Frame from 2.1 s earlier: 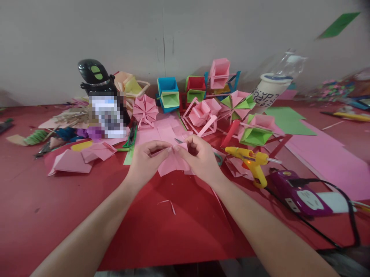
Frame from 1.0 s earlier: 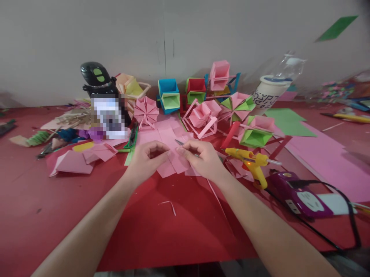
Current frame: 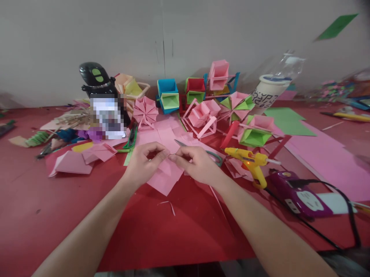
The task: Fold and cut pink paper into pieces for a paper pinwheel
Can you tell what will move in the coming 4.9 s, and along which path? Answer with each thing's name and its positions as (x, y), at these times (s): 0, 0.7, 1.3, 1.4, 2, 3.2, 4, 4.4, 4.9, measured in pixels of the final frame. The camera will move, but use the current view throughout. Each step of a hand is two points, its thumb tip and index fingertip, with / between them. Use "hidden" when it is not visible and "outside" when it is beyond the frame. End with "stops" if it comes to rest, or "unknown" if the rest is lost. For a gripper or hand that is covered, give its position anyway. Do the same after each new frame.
folded pink paper: (166, 174) (163, 168) (170, 156) (168, 156) (175, 160) (174, 163) stops
left hand: (168, 151)/(168, 156) (162, 146)/(162, 151) (164, 154)/(160, 159) (166, 155)/(163, 159) (170, 156)/(173, 153) (168, 153)/(176, 150) (167, 152)/(175, 151) (168, 152)/(174, 152) (168, 153)/(169, 148)
right hand: (169, 157)/(180, 166) (175, 151)/(180, 159) (164, 179)/(166, 152) (163, 175)/(164, 159) (173, 154)/(173, 148) (174, 150)/(175, 155) stops

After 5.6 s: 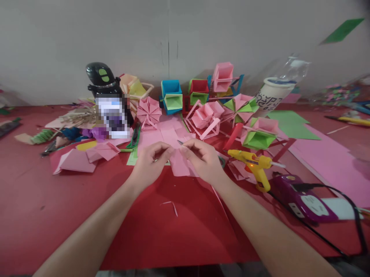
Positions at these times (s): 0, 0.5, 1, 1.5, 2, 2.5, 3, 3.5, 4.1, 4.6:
folded pink paper: (180, 162) (180, 161) (180, 158) (180, 157) (181, 153) (180, 154) (179, 156) (178, 157) stops
left hand: (173, 149)/(174, 155) (177, 152)/(175, 154) (179, 155)/(168, 164) (177, 155)/(168, 163) (179, 157)/(172, 162) (177, 157)/(170, 161) (176, 154)/(170, 164) (175, 155)/(168, 163) (173, 152)/(166, 161) (173, 151)/(169, 159)
right hand: (181, 148)/(182, 153) (183, 146)/(183, 152) (186, 144)/(186, 150) (187, 144)/(187, 149) (190, 140)/(190, 146) (188, 141)/(189, 148) (187, 143)/(188, 149) (186, 143)/(188, 151) (183, 146)/(185, 153) (183, 146)/(185, 153)

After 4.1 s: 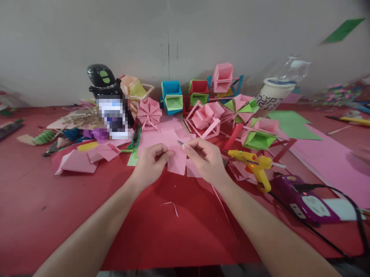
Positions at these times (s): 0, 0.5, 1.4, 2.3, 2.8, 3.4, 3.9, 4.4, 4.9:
folded pink paper: (177, 159) (177, 158) (179, 156) (178, 153) stops
left hand: (173, 152)/(167, 161) (174, 151)/(169, 159) (175, 153)/(173, 155) (173, 152)/(173, 155) (169, 152)/(168, 157) (173, 154)/(169, 160) (169, 149)/(166, 157) (173, 155)/(171, 142) (183, 163)/(178, 144)
right hand: (184, 147)/(186, 154) (183, 146)/(186, 153) (186, 144)/(188, 151) (187, 143)/(188, 150) (186, 144)/(188, 150) (187, 142)/(189, 149) (180, 148)/(182, 152) (180, 151)/(188, 162) (175, 156)/(182, 160)

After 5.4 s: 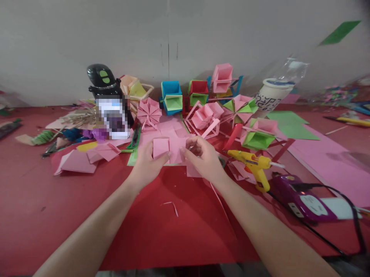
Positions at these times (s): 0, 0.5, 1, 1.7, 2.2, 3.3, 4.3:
folded pink paper: (168, 149) (172, 151) (174, 150) (172, 166) (176, 170) (177, 164) (167, 158)
left hand: (171, 151)/(169, 149) (174, 153)/(179, 147) (167, 151)/(163, 141) (173, 159)/(173, 153) (178, 161)/(178, 155) (170, 147)/(168, 144) (160, 139)/(162, 140)
right hand: (182, 149)/(186, 146) (177, 152)/(180, 142) (186, 144)/(187, 145) (182, 149)/(185, 141) (182, 149)/(189, 152) (177, 156)/(181, 163) (173, 160)/(180, 154)

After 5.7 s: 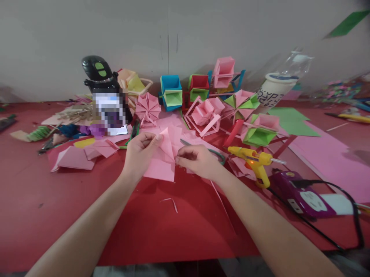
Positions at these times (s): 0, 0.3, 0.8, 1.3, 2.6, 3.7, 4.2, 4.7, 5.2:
folded pink paper: (163, 155) (163, 156) (165, 154) (171, 145) (165, 151) (168, 152) (181, 155) (176, 152) (170, 152)
left hand: (163, 136)/(160, 143) (163, 136)/(160, 144) (163, 136)/(161, 142) (160, 136)/(165, 131) (163, 138)/(162, 136) (166, 140)/(164, 135) (174, 144)/(176, 140) (171, 146)/(166, 140) (166, 142)/(161, 136)
right hand: (175, 159)/(178, 164) (176, 161)/(179, 167) (176, 161)/(179, 163) (180, 154)/(185, 158) (178, 156)/(180, 159) (178, 153)/(178, 149) (174, 151)/(177, 152) (175, 152)/(178, 145) (175, 154)/(177, 141)

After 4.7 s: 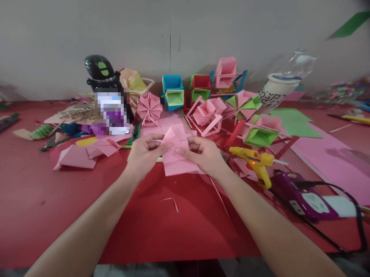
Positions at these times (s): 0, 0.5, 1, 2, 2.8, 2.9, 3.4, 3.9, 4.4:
folded pink paper: (177, 152) (172, 151) (171, 151) (183, 154) (176, 150) (173, 150) (174, 145) (175, 141) (171, 145)
left hand: (173, 146)/(167, 139) (168, 141)/(162, 136) (166, 139)/(161, 134) (176, 148)/(170, 140) (166, 138)/(163, 136) (164, 137)/(161, 134) (163, 139)/(160, 125) (172, 150)/(170, 134) (169, 144)/(170, 141)
right hand: (176, 152)/(179, 145) (177, 154)/(179, 141) (175, 155)/(181, 146) (176, 149)/(176, 149) (176, 148)/(193, 159) (177, 149)/(188, 158) (181, 146)/(185, 152) (186, 148)/(177, 148) (190, 144)/(181, 142)

